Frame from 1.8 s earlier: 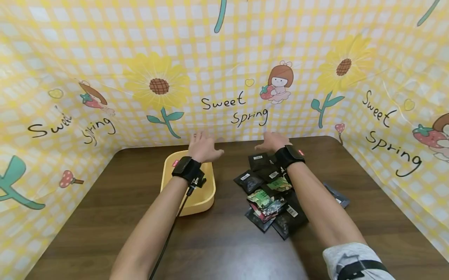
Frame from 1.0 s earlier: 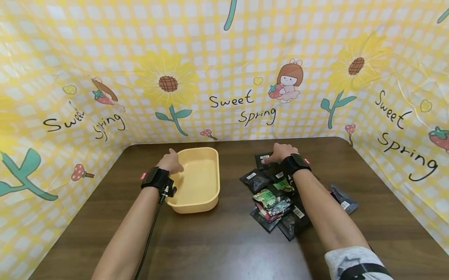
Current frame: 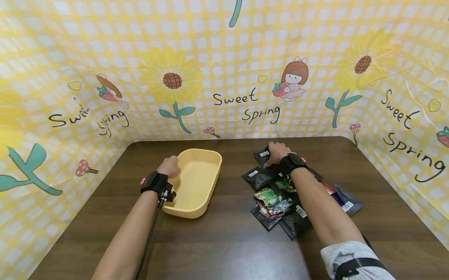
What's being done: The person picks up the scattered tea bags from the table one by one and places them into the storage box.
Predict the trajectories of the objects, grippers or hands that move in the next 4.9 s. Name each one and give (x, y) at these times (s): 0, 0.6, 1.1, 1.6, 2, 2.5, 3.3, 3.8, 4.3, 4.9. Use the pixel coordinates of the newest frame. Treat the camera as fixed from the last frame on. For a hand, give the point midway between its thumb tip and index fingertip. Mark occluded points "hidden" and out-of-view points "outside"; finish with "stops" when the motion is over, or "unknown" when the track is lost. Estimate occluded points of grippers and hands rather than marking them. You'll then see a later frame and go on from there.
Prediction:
black tea bag with barcode: (263, 156) (257, 154) (257, 152) (225, 149) (200, 166) (191, 184) stops
black tea bag with barcode: (257, 178) (257, 178) (257, 178) (257, 178) (257, 178) (257, 178) (257, 178) (257, 178) (255, 179) (250, 173)
right hand: (260, 156) (260, 161) (257, 149) (225, 144) (202, 153) (214, 149) (226, 153) (245, 167) (249, 176) (244, 172)

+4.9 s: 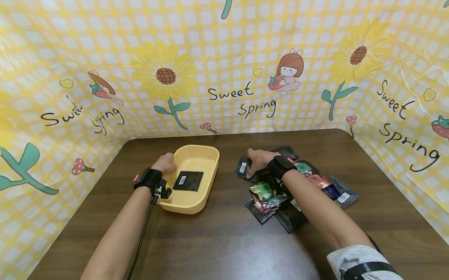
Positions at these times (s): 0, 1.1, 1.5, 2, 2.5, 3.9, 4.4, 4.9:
black tea bag with barcode: (245, 168) (208, 153) (198, 182) stops
black tea bag with barcode: (276, 166) (276, 166) (276, 166) (276, 166) (276, 166) (271, 158) stops
right hand: (240, 167) (203, 154) (190, 158) (218, 149) (259, 161) (263, 158) (264, 156) (263, 155)

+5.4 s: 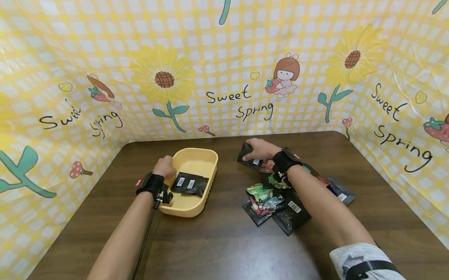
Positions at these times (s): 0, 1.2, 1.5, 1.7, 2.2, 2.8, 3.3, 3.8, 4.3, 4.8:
black tea bag with barcode: (249, 156) (195, 185) stops
black tea bag with barcode: (283, 154) (283, 154) (283, 154) (283, 154) (283, 154) (283, 154) (282, 150) (279, 149) (272, 144) (229, 144)
right hand: (237, 151) (195, 153) (214, 148) (232, 148) (263, 152) (277, 149) (280, 149) (276, 149) (268, 141) (224, 141)

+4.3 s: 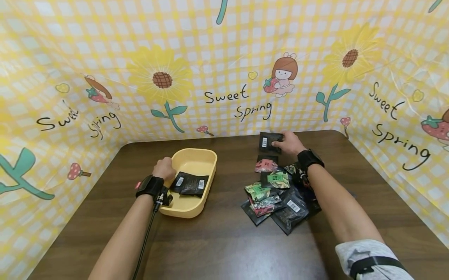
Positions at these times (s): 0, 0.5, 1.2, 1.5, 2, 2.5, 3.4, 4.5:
black tea bag with barcode: (271, 143) (227, 144) (200, 172) stops
green patterned tea bag: (258, 191) (258, 191) (258, 191) (258, 191) (258, 191) (252, 190) (253, 191) (190, 168)
right hand: (267, 140) (223, 141) (205, 149) (217, 161) (233, 188) (244, 194) (250, 194) (187, 169)

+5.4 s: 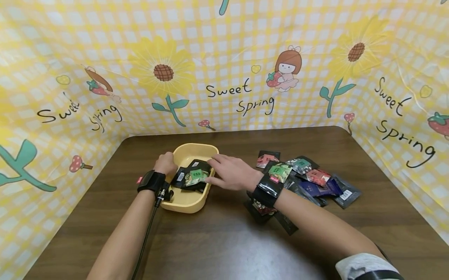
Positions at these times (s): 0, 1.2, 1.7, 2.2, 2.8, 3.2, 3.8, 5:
green patterned tea bag: (280, 171) (278, 176) (276, 174) (244, 164) (207, 152) (190, 156) (201, 168) (201, 168)
right hand: (201, 171) (263, 176) (267, 170) (257, 159) (206, 154) (188, 157) (195, 162) (254, 165)

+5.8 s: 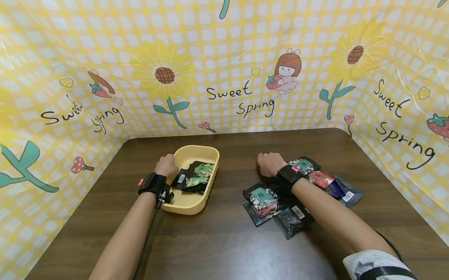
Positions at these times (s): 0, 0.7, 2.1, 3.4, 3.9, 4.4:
red patterned tea bag: (262, 165) hidden (187, 165) (201, 167) stops
right hand: (255, 162) (261, 156) (185, 164) (284, 155) (295, 166) (296, 161)

